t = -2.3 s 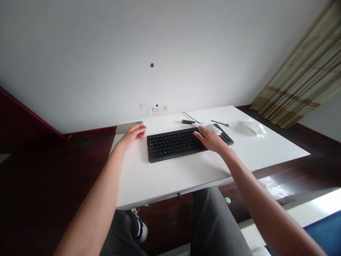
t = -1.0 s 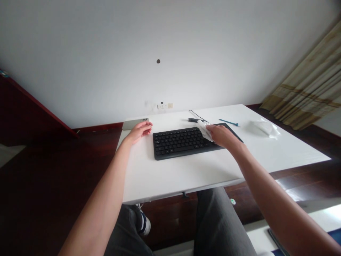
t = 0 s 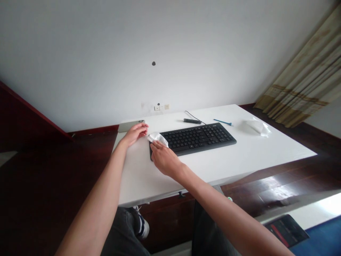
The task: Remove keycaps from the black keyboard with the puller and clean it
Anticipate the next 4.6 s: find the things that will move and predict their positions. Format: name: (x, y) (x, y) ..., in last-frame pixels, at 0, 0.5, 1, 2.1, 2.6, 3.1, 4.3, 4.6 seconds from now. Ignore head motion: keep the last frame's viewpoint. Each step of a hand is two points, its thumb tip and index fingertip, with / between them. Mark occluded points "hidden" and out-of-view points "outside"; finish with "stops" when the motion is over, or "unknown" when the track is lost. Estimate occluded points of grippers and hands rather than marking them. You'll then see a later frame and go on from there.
white cleaning wipe: (158, 139) (167, 144) (189, 145) (250, 126) (226, 118) stops
black keycap puller: (192, 121) (192, 121) (192, 121) (192, 121) (192, 121) (190, 120) (167, 124) (167, 126)
left hand: (148, 129)/(148, 127) (148, 129)/(148, 127) (149, 130)/(148, 128) (149, 130)/(149, 129) (149, 129)/(149, 128) (149, 129)/(149, 128) (155, 130)/(154, 131) (154, 129)/(153, 131)
right hand: (153, 152)/(150, 147) (168, 160)/(161, 152) (196, 157)/(185, 147) (263, 130)/(253, 124) (226, 109)/(221, 109) (192, 122)/(191, 119) (160, 127)/(159, 124) (157, 130)/(157, 130)

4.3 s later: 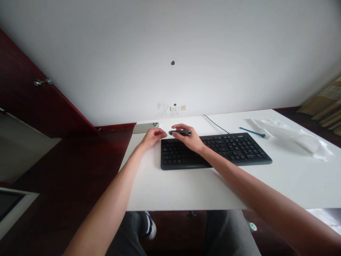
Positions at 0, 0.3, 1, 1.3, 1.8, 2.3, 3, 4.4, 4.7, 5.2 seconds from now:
black keycap puller: (181, 132) (181, 135) (183, 140) (182, 139) (179, 142) (168, 136) (162, 140) (165, 142) (166, 138) (163, 139)
left hand: (168, 135)/(167, 136) (167, 135)/(166, 136) (169, 136)/(168, 137) (165, 140)/(165, 139) (162, 145)/(162, 145) (161, 146)/(163, 145) unknown
right hand: (173, 134)/(173, 129) (171, 136)/(170, 136) (171, 139)/(169, 138) (171, 140)/(169, 139) (171, 142)/(168, 144) (169, 142)/(172, 142) (168, 140)/(165, 142) (171, 141)/(168, 142) stops

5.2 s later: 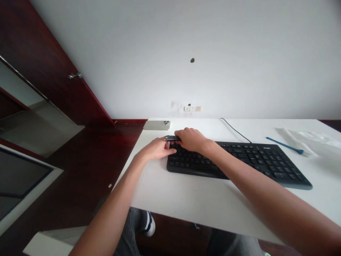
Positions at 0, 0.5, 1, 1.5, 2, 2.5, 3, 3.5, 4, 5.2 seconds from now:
black keycap puller: (173, 138) (174, 138) (171, 140) (172, 148) (182, 157) (179, 161) (181, 163) (181, 163) (193, 146) (191, 147)
black keycap: hidden hidden hidden hidden hidden hidden hidden hidden (173, 143) (166, 141)
left hand: (175, 149)/(168, 151) (176, 150)/(172, 145) (170, 147)/(170, 147) (171, 148)/(171, 145) (171, 146)/(174, 144) (174, 150)/(181, 141) (178, 152)/(187, 142) (177, 150)/(185, 143) (174, 145)/(176, 143) (165, 143)/(164, 139)
right hand: (178, 140)/(179, 139) (178, 141)/(178, 140) (177, 142)/(175, 141) (177, 146)/(172, 147) (179, 151)/(173, 147) (174, 152)/(175, 151) (175, 153)/(176, 154) (177, 153)/(177, 156) (186, 140)/(184, 141) (187, 145)/(183, 146)

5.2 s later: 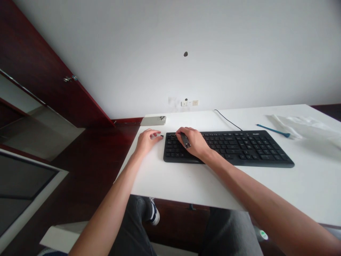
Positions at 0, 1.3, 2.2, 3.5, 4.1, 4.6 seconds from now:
black keycap puller: (185, 139) (181, 145) (171, 130) (165, 133) (168, 138) (163, 139)
left hand: (162, 137)/(161, 134) (165, 143)/(167, 144) (167, 143)/(168, 143) stops
right hand: (181, 138)/(178, 138) (182, 141)/(174, 141) (173, 136)/(177, 139) (173, 138)/(173, 137) stops

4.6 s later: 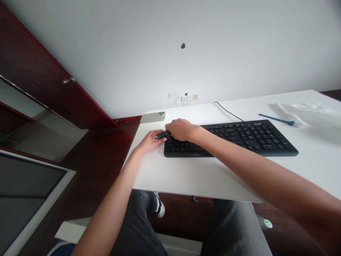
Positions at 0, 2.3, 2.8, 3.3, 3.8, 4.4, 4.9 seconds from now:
black keycap puller: (163, 134) (174, 126) (174, 125) (182, 121) (182, 117) stops
left hand: (169, 139)/(168, 137) (177, 138)/(178, 133) unknown
right hand: (173, 133)/(172, 133) (168, 129)/(172, 135) (169, 129)/(172, 134) (174, 120)/(175, 129) (175, 120)/(181, 128) stops

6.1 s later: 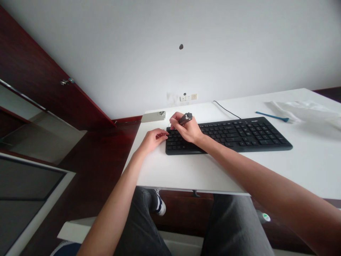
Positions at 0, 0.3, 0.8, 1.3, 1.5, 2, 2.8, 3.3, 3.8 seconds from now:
black keycap puller: (184, 119) (181, 121) (183, 118) (176, 120) (174, 122) (181, 119) stops
black keycap: hidden hidden hidden hidden hidden (170, 133) (161, 139) (161, 136) (161, 133)
left hand: (167, 136)/(168, 135) (167, 136)/(168, 135) (167, 136)/(168, 135) (170, 137)/(171, 134) (171, 137)/(170, 135) (169, 135)/(169, 134) (161, 135)/(162, 134) stops
right hand: (171, 120)/(172, 126) (169, 125)/(173, 132) (171, 121)/(174, 129) (171, 125)/(176, 133) (170, 126)/(174, 134) (173, 123)/(174, 131) (176, 119)/(178, 127) stops

